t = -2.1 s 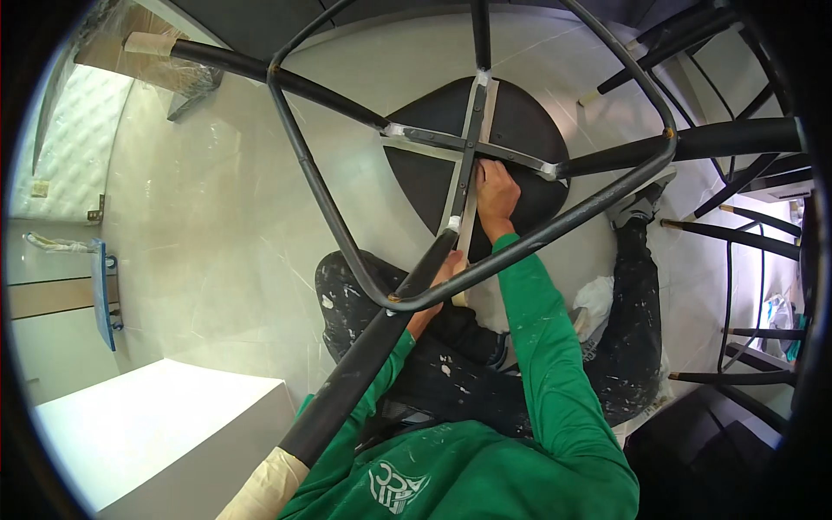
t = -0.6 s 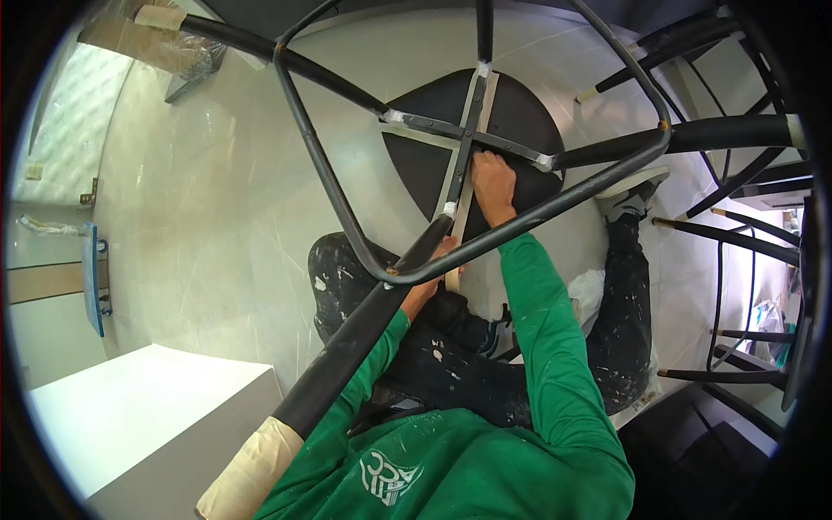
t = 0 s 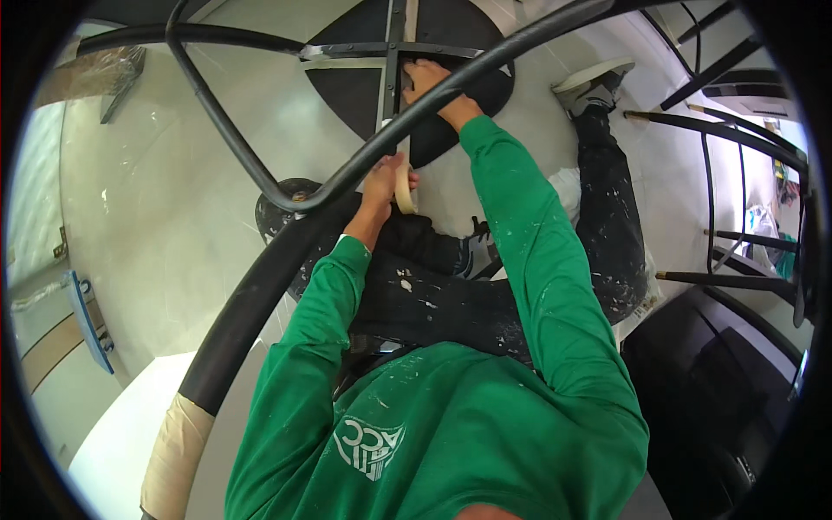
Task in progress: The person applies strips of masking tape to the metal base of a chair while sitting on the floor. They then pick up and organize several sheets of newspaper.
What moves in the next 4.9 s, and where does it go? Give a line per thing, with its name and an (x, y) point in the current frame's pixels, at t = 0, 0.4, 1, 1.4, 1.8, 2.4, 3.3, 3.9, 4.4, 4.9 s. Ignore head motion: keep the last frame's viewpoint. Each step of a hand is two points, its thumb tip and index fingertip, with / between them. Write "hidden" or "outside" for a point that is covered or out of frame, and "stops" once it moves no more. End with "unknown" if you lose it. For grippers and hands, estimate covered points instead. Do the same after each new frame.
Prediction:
roll of masking tape: (406, 190) (407, 185) (408, 184) (418, 177) (418, 181) (406, 184) (406, 182) (413, 175) (421, 178) (421, 178)
left hand: (401, 151)/(404, 163) (401, 151)/(401, 159) (399, 149)/(401, 155) (411, 145)/(414, 149) (411, 144)/(407, 152) (395, 174)/(414, 146) (403, 141)/(405, 145) (409, 138)/(406, 136) (410, 142)/(417, 142) (408, 146)/(420, 142)
right hand: (402, 92)/(406, 68) (402, 104)/(408, 66) (405, 99)/(407, 69) (416, 143)/(425, 152) (413, 144)/(409, 155) (403, 149)/(409, 156) (408, 148)/(406, 154) (422, 95)/(419, 107) (413, 88)/(417, 94) (412, 90)/(417, 95)

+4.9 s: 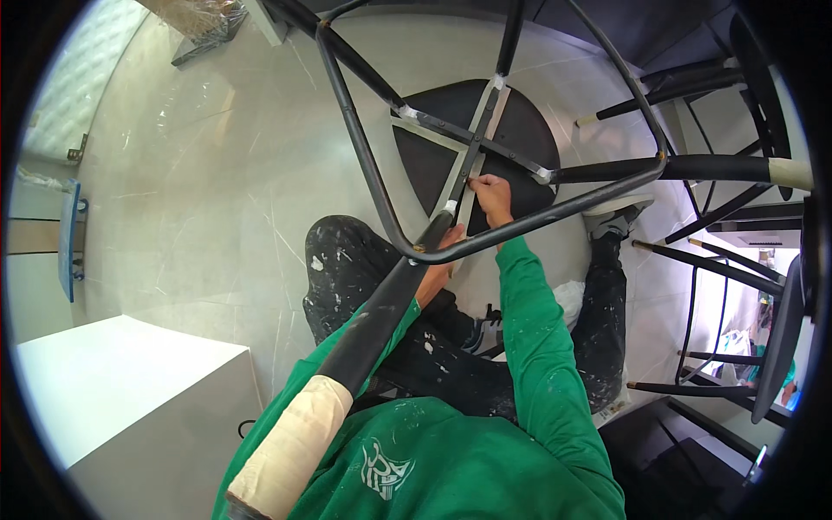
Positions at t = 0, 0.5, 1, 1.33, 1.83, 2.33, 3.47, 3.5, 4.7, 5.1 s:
roll of masking tape: (454, 257) (459, 258) (458, 260) (459, 259) (450, 267) (443, 261) (437, 259) stops
left hand: (452, 225)/(463, 225) (461, 223)/(464, 226) (452, 228)/(460, 227) (454, 225)/(460, 226) (446, 227)/(448, 235) (446, 223)/(444, 235) (442, 223)/(437, 223) (446, 229)/(439, 229) (429, 232)/(453, 223) (425, 226)/(439, 218)
right hand: (471, 178)/(474, 184) (475, 176)/(476, 182) (472, 176)/(478, 179) (476, 180)/(489, 170) (471, 181)/(478, 158) (469, 180)/(477, 158) (446, 235)/(453, 239) (449, 236)/(457, 241) (450, 225)/(454, 231) (449, 228)/(451, 227)

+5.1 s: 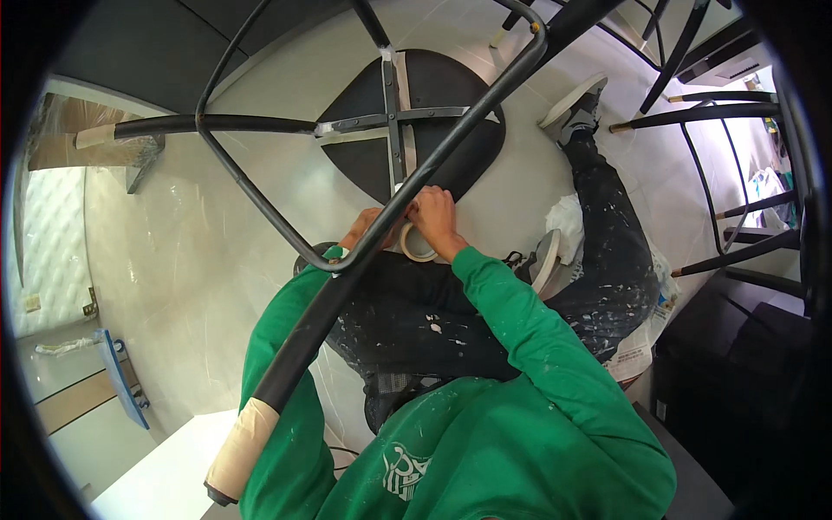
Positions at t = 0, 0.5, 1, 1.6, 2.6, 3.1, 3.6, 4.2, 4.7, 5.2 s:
black bar stool with taped legs: (394, 117) (394, 117) (394, 117) (401, 115) (358, 136) stops
roll of masking tape: (419, 242) (428, 246) (490, 240) (521, 226) (506, 273) (469, 279) (474, 285) (470, 243) (460, 225) (442, 212)
left hand: (394, 217)/(402, 203) (399, 233)/(410, 207) (442, 160)/(432, 145) (428, 200)/(402, 199) (313, 220)/(307, 210) (458, 255)/(447, 228) (467, 256)/(459, 255) (450, 241)/(444, 245) (412, 210)/(419, 198) (390, 175)/(390, 179)
right hand: (414, 208)/(415, 206) (435, 241)/(441, 241) (506, 235)/(512, 239) (530, 230)/(541, 227) (511, 238)/(518, 227) (458, 249)/(456, 238) (468, 264)/(466, 247) (476, 280)/(490, 242) (470, 255)/(474, 231) (448, 227)/(438, 197)

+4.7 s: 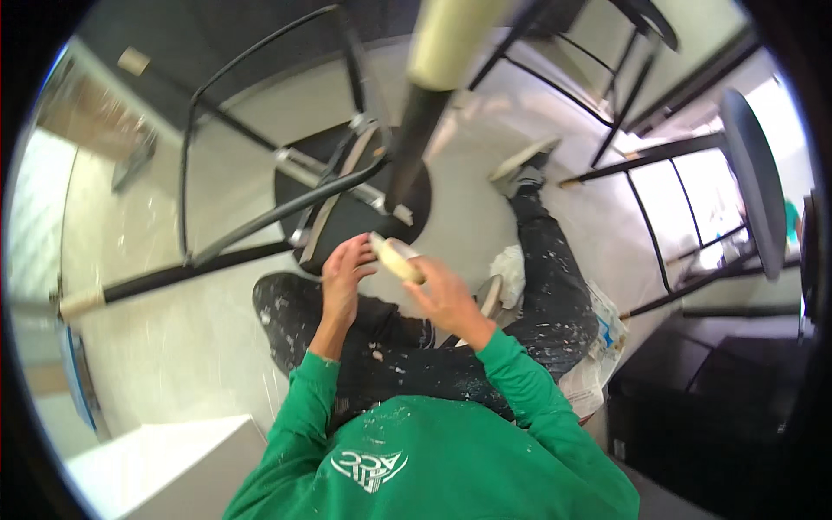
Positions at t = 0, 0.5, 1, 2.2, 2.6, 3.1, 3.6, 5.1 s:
roll of masking tape: (398, 261) (389, 249) (396, 232) hidden hidden hidden hidden hidden
left hand: (356, 245)/(364, 236) (343, 216)/(343, 220) (339, 203)/(342, 213) (337, 193)/(335, 196) (344, 198)/(340, 195) (348, 204)/(341, 201) (353, 204)/(342, 192) (381, 217)/(355, 204)
right hand: (405, 288)/(410, 267) (390, 265)/(382, 236) (391, 247)/(378, 226) (389, 241)/(384, 222) (390, 239)/(383, 219) (388, 238)/(382, 219) (398, 238)/(392, 220) (393, 226)/(398, 218)

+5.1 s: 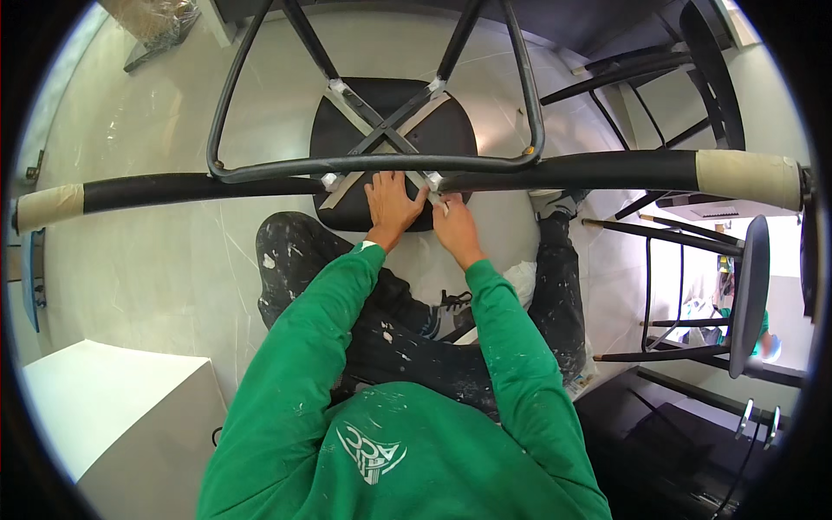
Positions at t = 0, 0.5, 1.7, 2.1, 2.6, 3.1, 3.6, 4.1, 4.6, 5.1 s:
black bar stool with taped legs: (385, 129) (385, 129) (385, 129) (385, 129) (385, 126) (422, 134) (434, 135) (438, 146) stops
roll of masking tape: hidden hidden (476, 256) (489, 260) (503, 264) stops
folded newspaper sheets: hidden hidden hidden hidden hidden hidden hidden (545, 381) (511, 368) (631, 421)
left hand: (426, 189)/(404, 165) (432, 198)/(402, 174) (433, 204)/(412, 182) (368, 201)/(360, 192) (302, 176)/(297, 170) (385, 215)/(381, 203) (393, 212)/(389, 200) (377, 194)/(373, 185) (389, 232)/(380, 220) (488, 256)/(482, 236)
right hand: (435, 203)/(441, 196) (428, 203)/(436, 204) (477, 246)/(480, 245) (481, 252)/(490, 235) (425, 241)/(428, 212) (429, 196)/(438, 169) (436, 201)/(447, 173) (584, 386)/(585, 382) (522, 394)/(524, 398) (607, 442)/(614, 433)

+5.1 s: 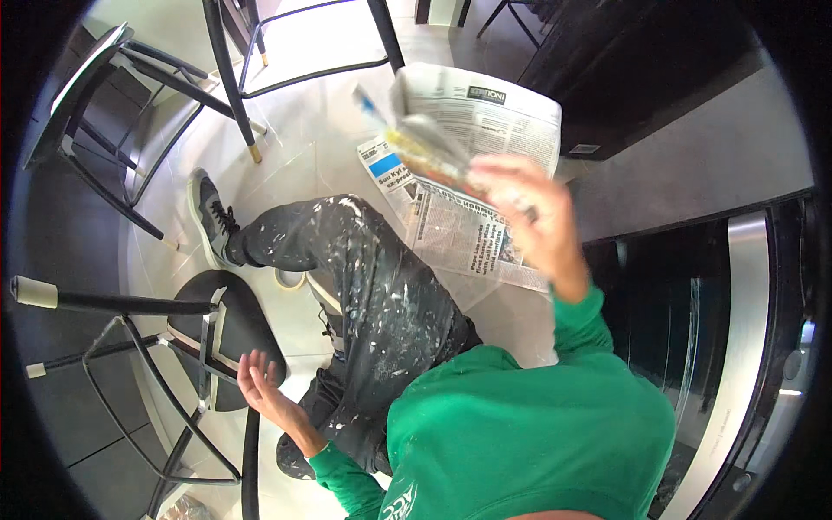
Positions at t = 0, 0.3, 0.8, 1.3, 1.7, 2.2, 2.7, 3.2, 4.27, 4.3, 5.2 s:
folded newspaper sheets: (462, 140) (358, 247) (399, 228) (399, 219) (411, 228) (382, 184) (352, 240) (319, 258) (326, 264) (323, 263) (333, 289)
left hand: (251, 367)/(243, 356) (306, 315)/(309, 293) (373, 275)/(379, 268) (407, 281)/(399, 275) (378, 261)/(375, 263) (280, 289)/(280, 292) (306, 306)/(310, 312) (320, 319)/(293, 309) (254, 229)/(243, 235) (256, 229)/(244, 235) (301, 224)/(290, 197)
right hand: (490, 199)/(476, 182) (348, 383)/(335, 365) (376, 278)/(377, 264) (402, 255)/(399, 237) (429, 249)/(434, 237) (529, 163)/(529, 155) (464, 172)/(500, 121) (426, 173)/(407, 150) (388, 115)/(375, 94) (375, 121)/(361, 100) (329, 207)/(307, 206)

